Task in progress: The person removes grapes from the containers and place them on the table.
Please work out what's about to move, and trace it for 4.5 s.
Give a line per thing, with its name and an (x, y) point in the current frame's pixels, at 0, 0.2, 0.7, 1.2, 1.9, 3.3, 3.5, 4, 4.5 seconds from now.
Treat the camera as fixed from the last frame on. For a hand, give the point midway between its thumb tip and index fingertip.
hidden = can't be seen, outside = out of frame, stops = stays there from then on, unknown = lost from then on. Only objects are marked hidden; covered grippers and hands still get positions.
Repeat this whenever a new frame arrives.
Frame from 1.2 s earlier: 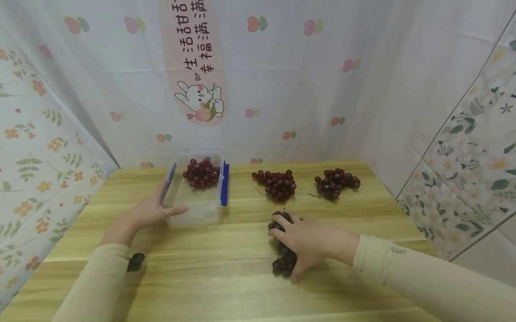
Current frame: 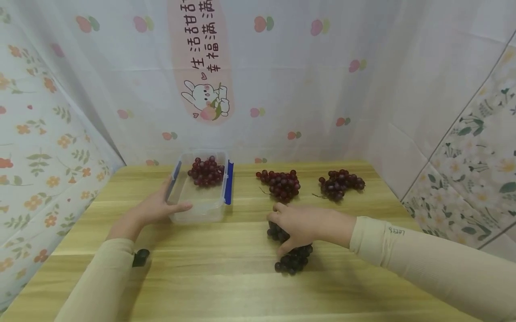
black grape bunch: (292, 246) (291, 246) (293, 244) (294, 246) (291, 254) (278, 256) stops
right hand: (275, 236) (276, 238) (277, 237) (283, 243) (282, 245) (210, 181) (210, 184) (205, 186) (210, 187)

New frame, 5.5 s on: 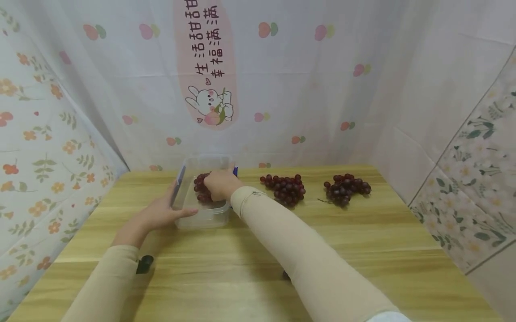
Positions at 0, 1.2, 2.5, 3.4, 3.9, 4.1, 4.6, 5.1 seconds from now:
red grape bunch: (206, 189) (205, 188) (220, 169) (260, 191) (296, 201) (313, 207) (350, 219) (367, 232)
right hand: (216, 195) (209, 185) (227, 167) (276, 194) (313, 211) (326, 216) (362, 227) (377, 235)

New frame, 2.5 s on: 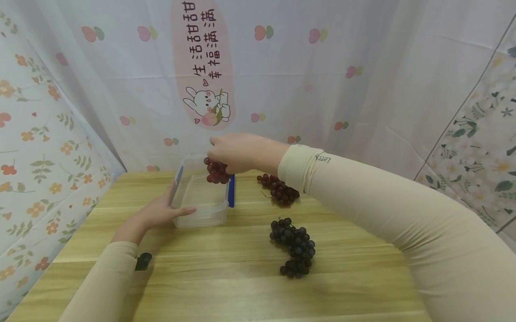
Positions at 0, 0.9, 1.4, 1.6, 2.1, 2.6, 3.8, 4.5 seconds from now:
red grape bunch: (218, 168) (258, 188) (293, 197) (309, 202) (344, 214) (360, 226) (366, 223) (353, 217)
right hand: (225, 166) (274, 191) (309, 207) (321, 212) (356, 222) (370, 230) (367, 235) (351, 224)

